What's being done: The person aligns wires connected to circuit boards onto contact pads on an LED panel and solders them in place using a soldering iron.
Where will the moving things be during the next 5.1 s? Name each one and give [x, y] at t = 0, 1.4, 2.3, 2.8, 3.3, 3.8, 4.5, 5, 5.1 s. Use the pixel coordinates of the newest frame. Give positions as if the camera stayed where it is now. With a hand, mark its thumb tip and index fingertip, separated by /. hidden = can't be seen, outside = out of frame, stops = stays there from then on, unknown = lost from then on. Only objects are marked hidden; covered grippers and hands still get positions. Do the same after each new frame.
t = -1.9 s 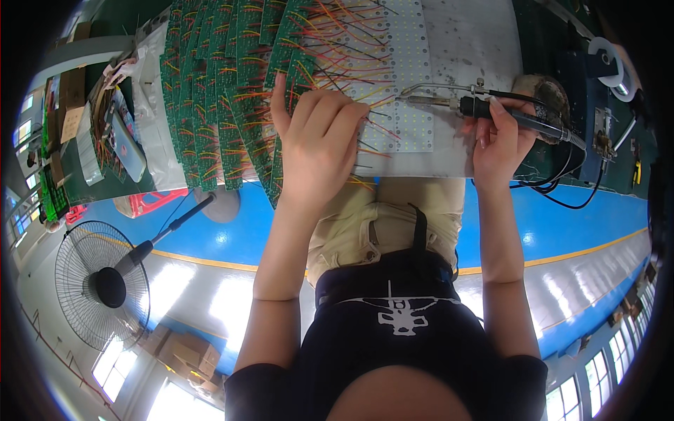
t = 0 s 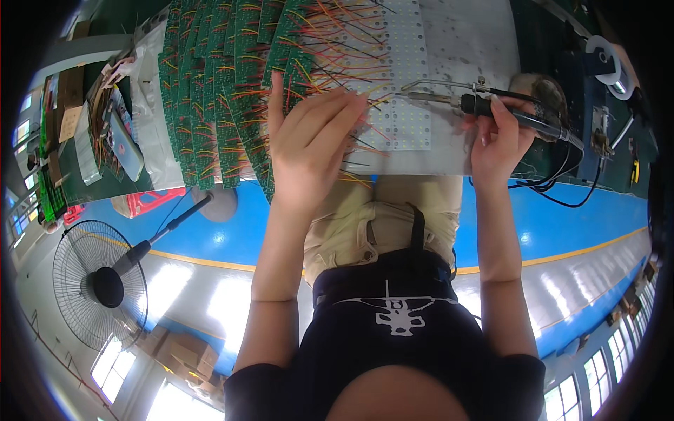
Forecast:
red wire: [371, 127] [367, 109] [366, 111] [365, 111] [365, 113] [361, 115] [356, 117] stops
left hand: [349, 119]/[363, 103] [343, 116]/[353, 111] [343, 120]/[352, 115] stops

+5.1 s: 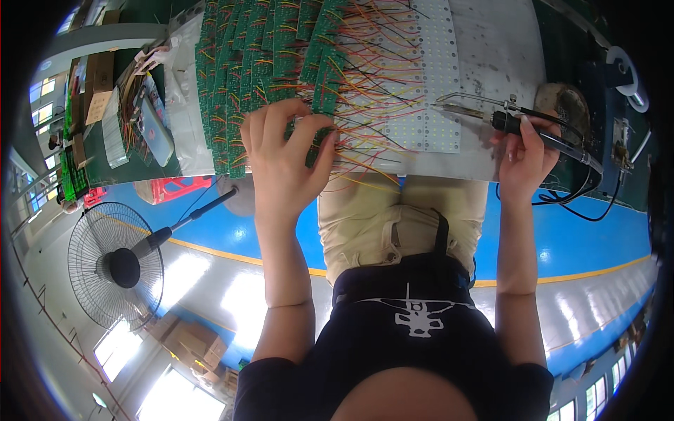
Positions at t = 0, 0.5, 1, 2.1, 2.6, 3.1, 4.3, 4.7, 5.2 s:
yellow wire: [375, 148] [384, 137] [413, 135] [415, 114] [415, 114] [416, 115] hidden hidden hidden
red wire: hidden hidden hidden [414, 136] [414, 136] [414, 136] [405, 125] [410, 123] [410, 123]
left hand: [327, 137]/[327, 124] [359, 134]/[361, 127] [396, 134]/[401, 131] [400, 123]/[403, 120] [400, 124]/[403, 121] [400, 125]/[404, 123] [389, 134]/[391, 129] [394, 125]/[396, 125] [395, 124]/[395, 125]
right hand: [525, 123]/[524, 120] [521, 124]/[519, 120] [521, 121]/[520, 120] [517, 120]/[518, 122] [515, 119]/[517, 121] [513, 125]/[520, 117] [513, 132]/[520, 116] [519, 124]/[519, 122] [516, 122]/[517, 123]

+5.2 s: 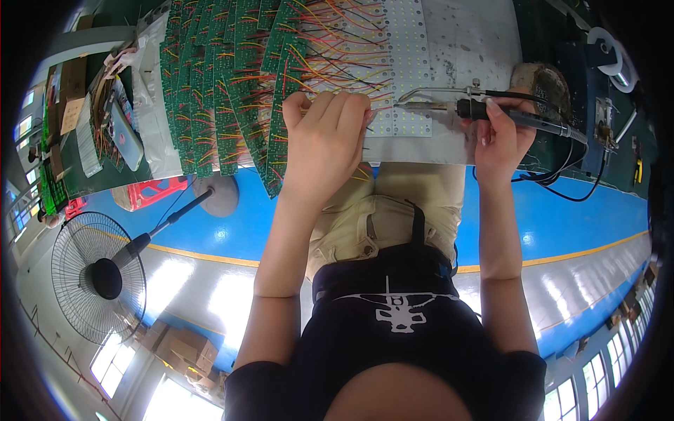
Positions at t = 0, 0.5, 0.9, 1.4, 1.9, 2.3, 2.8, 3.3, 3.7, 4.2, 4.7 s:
soldering iron with solder feed tube: [475, 109] [475, 110] [475, 110] [481, 112] [484, 110] [488, 110] [483, 109] [483, 110] [483, 110] [492, 113] [486, 121]
yellow wire: hidden hidden hidden hidden hidden hidden hidden [327, 141] [365, 130] [381, 123] [390, 109]
left hand: [362, 111]/[362, 111] [362, 110]/[364, 112] [367, 113]/[363, 112] [368, 113]/[363, 112] [370, 113]/[367, 109] [286, 133]/[280, 120] [287, 146]/[285, 132] [298, 145]/[294, 138] [346, 136]/[345, 130] [367, 127]/[365, 124] [372, 122]/[377, 116]
right hand: [492, 103]/[493, 104] [492, 103]/[493, 103] [489, 103]/[491, 105] [497, 108]/[498, 106] [491, 113]/[498, 99] [490, 116]/[501, 98] [497, 105]/[496, 106] [492, 111]/[499, 102] [489, 116]/[497, 97] [507, 115]/[507, 111] [503, 116]/[505, 116]

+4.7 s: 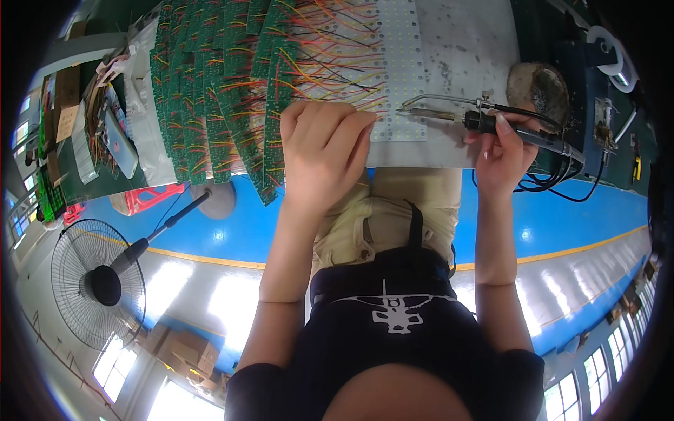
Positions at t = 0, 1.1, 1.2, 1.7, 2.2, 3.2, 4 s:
yellow wire: [383, 112] [370, 113] [370, 113] hidden hidden hidden hidden
right hand: [500, 117]/[502, 117] [496, 121]/[496, 115] [496, 121]/[496, 115] [496, 120]/[497, 115] [493, 121]/[494, 118] [488, 118]/[490, 116] [484, 119]/[488, 116]

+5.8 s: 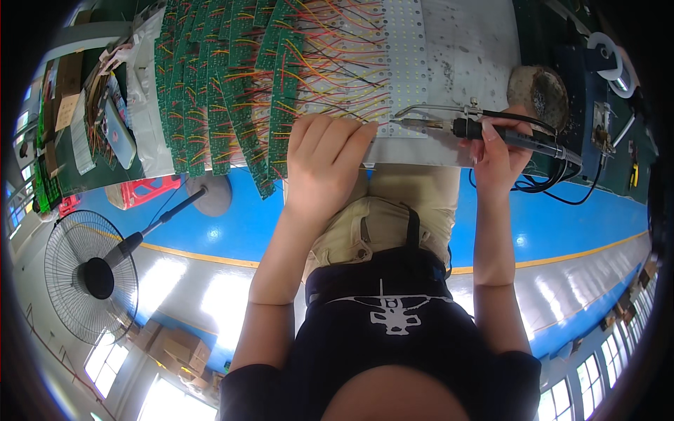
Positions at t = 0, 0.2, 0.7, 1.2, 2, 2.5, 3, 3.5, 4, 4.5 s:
soldering iron with solder feed tube: [471, 128] [471, 129] [473, 130] [473, 129] [472, 128] [482, 129] [485, 127] [482, 128] stops
red wire: [382, 123] [382, 124] [382, 123] [383, 123] [383, 122] [384, 123] [356, 130] [356, 130] [356, 130] hidden
yellow wire: hidden hidden hidden hidden hidden hidden [329, 165] [329, 165] [330, 182] [351, 179]
left hand: [354, 140]/[374, 127] [354, 143]/[372, 128] [356, 143]/[372, 127] [358, 141]/[374, 127] [360, 142]/[374, 127] [357, 138]/[376, 127] [280, 159]/[274, 149] [282, 184]/[278, 163] [304, 179]/[298, 170] [327, 182]/[328, 176]
right hand: [484, 122]/[487, 123] [486, 123]/[488, 123] [487, 125]/[490, 123] [486, 124]/[488, 123] [484, 122]/[489, 122] [499, 127]/[499, 121] [502, 127]/[500, 121] [500, 125]/[498, 120] [498, 125]/[497, 119] [493, 126]/[496, 119]

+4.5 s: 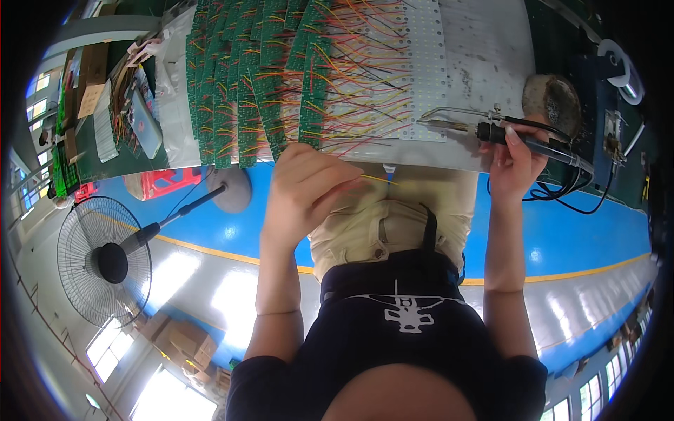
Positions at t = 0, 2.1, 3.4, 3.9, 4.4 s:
yellow wire: [373, 178] [393, 133] [391, 133] [391, 133] hidden
red wire: hidden hidden [388, 158] [386, 144] [400, 141]
left hand: [350, 180]/[351, 174] [376, 148]/[377, 140] [374, 151]/[374, 138] [368, 154]/[380, 150] [378, 157]/[389, 145]

